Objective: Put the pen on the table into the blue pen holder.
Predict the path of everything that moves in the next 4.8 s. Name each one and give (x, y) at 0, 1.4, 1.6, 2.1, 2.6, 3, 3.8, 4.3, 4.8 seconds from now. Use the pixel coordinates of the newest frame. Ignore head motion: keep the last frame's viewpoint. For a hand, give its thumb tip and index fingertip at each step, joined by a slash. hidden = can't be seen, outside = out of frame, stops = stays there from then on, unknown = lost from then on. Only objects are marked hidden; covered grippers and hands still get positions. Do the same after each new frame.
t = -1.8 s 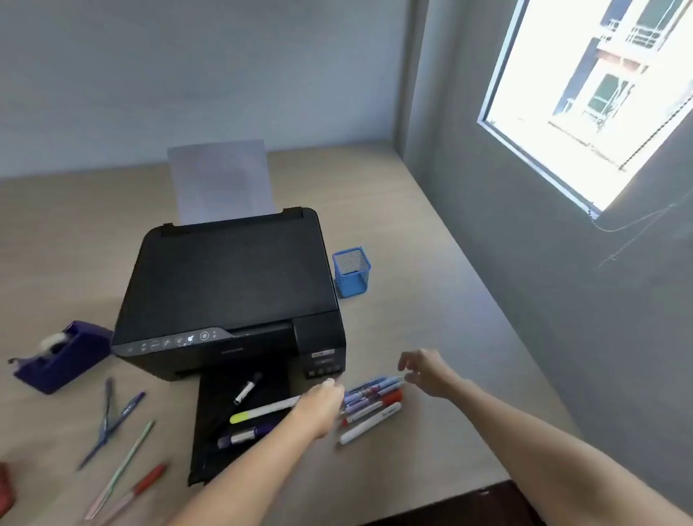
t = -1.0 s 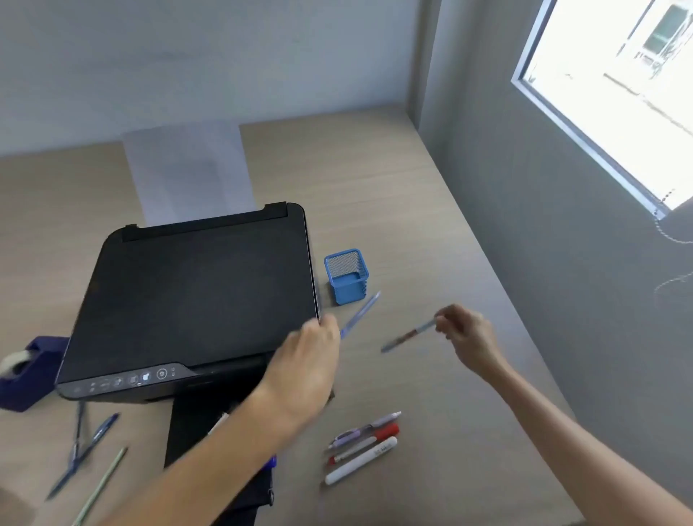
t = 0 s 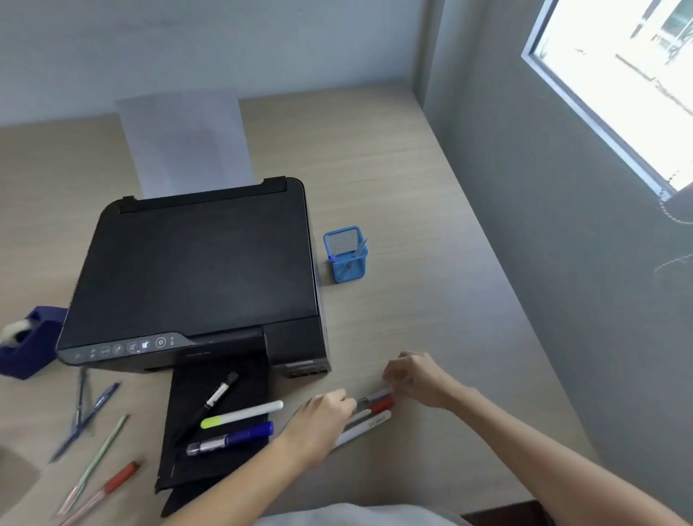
light purple pen: (367, 400) (415, 250) (386, 226) (362, 249) hidden hidden hidden hidden hidden
red marker and white-green highlighter: (361, 422) (367, 318) (339, 222) (338, 244) (336, 262) stops
white highlighter with yellow cap: (243, 414) (243, 414) (243, 414) (243, 414) (243, 414) (233, 422) (333, 402) (392, 248) (354, 238)
blue and black markers: (225, 425) (225, 425) (225, 425) (225, 425) (225, 425) (233, 421) (213, 456) (326, 223) (337, 244)
left hand: (343, 412)/(343, 413) (339, 335)/(339, 332) (313, 242)/(321, 223) (341, 249)/(342, 240) (201, 388)/(201, 400) (204, 404)/(200, 384) (196, 473)/(188, 465) (311, 242)/(313, 221) (337, 242)/(332, 239)
right hand: (394, 386)/(388, 381) (448, 260)/(445, 261) (415, 229)/(412, 228) (373, 240)/(368, 238) (354, 372)/(360, 376) (281, 402)/(278, 387) (371, 396)/(367, 394) (426, 251)/(422, 247) (369, 230)/(370, 234)

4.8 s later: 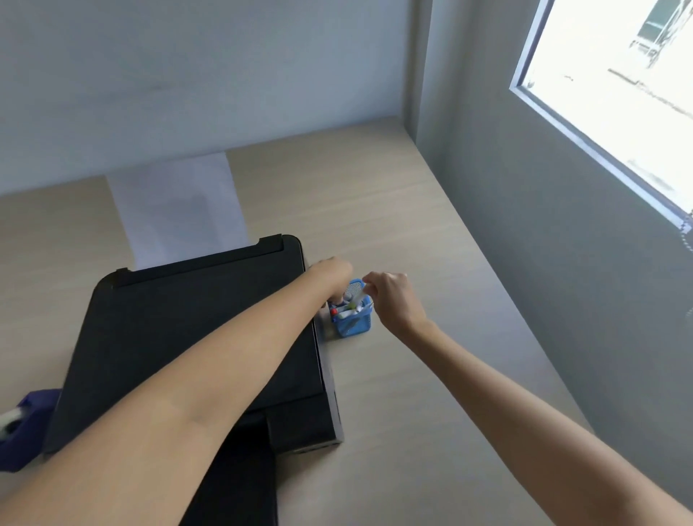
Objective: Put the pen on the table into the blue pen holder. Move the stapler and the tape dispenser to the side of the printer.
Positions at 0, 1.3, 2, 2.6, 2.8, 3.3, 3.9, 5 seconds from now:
pair of blue pens: hidden (67, 512) (75, 507) outside outside (316, 294) hidden hidden
red pen and green-pink pen: outside outside outside (26, 508) (107, 363) (376, 285) (357, 295) hidden
left hand: (339, 301)/(333, 298) (57, 499)/(59, 514) (69, 515)/(70, 508) outside outside/(8, 442) (303, 295)/(309, 288) (340, 283)/(344, 282) outside
right hand: (372, 286)/(373, 290) outside outside outside (117, 397)/(112, 410) (397, 300)/(389, 297) (364, 301)/(370, 292) (29, 358)/(34, 360)

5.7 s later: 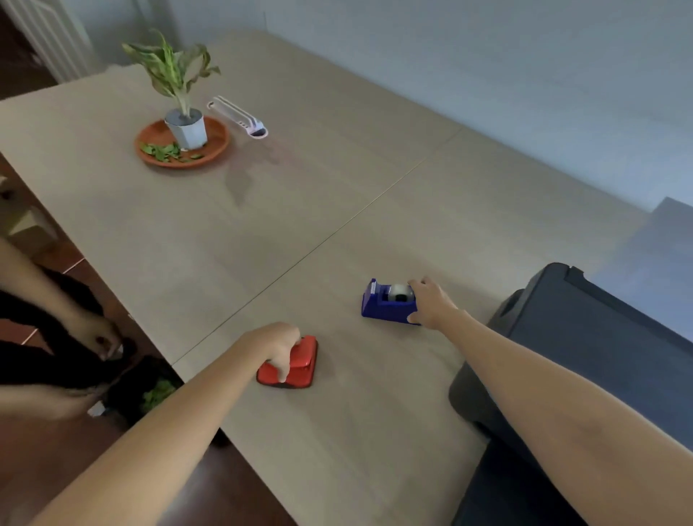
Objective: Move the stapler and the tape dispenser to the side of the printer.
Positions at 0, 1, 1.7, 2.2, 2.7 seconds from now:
red hole-punch style stapler: (289, 362) (637, 430) outside outside outside
blue tape dispenser: (392, 302) outside outside outside outside
left hand: (279, 383)/(289, 349) (623, 423)/(625, 402) outside outside outside
right hand: (409, 321)/(412, 293) outside outside outside outside

